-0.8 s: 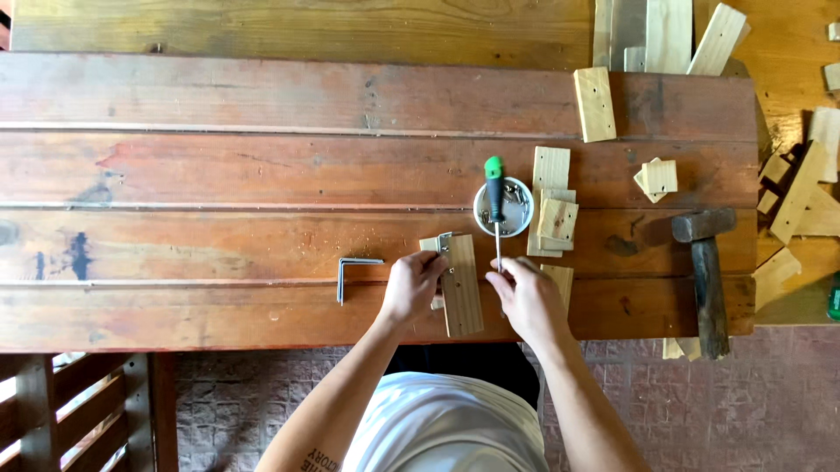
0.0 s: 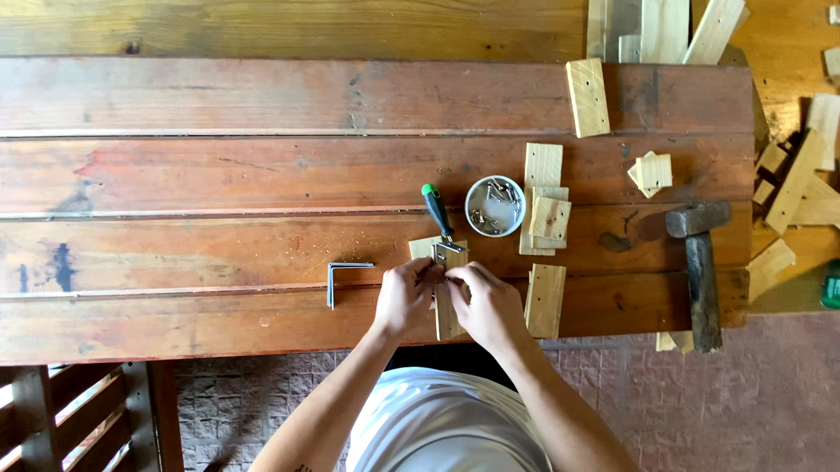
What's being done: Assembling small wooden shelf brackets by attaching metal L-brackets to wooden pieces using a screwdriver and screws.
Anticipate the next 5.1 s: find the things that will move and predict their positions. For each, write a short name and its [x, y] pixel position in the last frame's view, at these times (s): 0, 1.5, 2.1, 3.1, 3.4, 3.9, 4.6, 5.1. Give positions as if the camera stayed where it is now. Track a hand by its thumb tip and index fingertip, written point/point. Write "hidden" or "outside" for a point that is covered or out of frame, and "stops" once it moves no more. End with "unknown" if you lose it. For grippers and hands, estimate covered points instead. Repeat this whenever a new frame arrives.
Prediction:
green and black screwdriver: [444, 229] [444, 229] [530, 226] [530, 302] [526, 282] [469, 227] [452, 238] [452, 238]
drilled wooden slat: [449, 294] [447, 288] [439, 302] [459, 315] [460, 315] [449, 307] [459, 313] [447, 294]
metal L-bracket: [444, 249] [436, 244] [423, 261] [438, 275] [440, 275] [430, 267] [452, 264] [437, 249]
left hand: [438, 269]/[439, 279] [432, 263]/[435, 260] [425, 281]/[419, 270] [445, 294]/[444, 284] [445, 293]/[443, 282] [432, 287]/[430, 276] [449, 284]/[449, 270] [431, 271]/[432, 259]
right hand: [449, 288]/[449, 281] [475, 279]/[476, 267] [478, 265]/[478, 257] [467, 294]/[462, 282] [467, 291]/[463, 264] [481, 275]/[483, 269] [455, 275]/[460, 275] [497, 228]/[497, 216]

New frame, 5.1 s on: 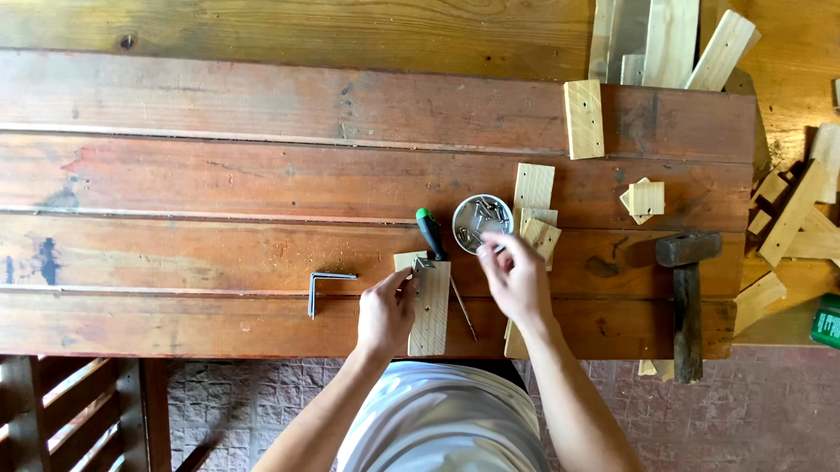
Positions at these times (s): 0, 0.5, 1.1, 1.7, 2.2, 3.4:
drilled wooden slat: [429, 308] [404, 317] [413, 300] [411, 300] [500, 323] [549, 238]
metal L-bracket: [421, 264] [367, 275] [308, 279] stops
left hand: [413, 286]/[416, 273] [362, 295]/[357, 299] [312, 303]/[301, 309] [398, 314]/[396, 289] [481, 338]/[482, 311] [472, 303]/[463, 263]
right hand: [480, 249]/[481, 237] [391, 288]/[382, 276] [346, 288]/[357, 285] [413, 317]/[430, 289] [504, 337]/[525, 318] [509, 298]/[512, 278]

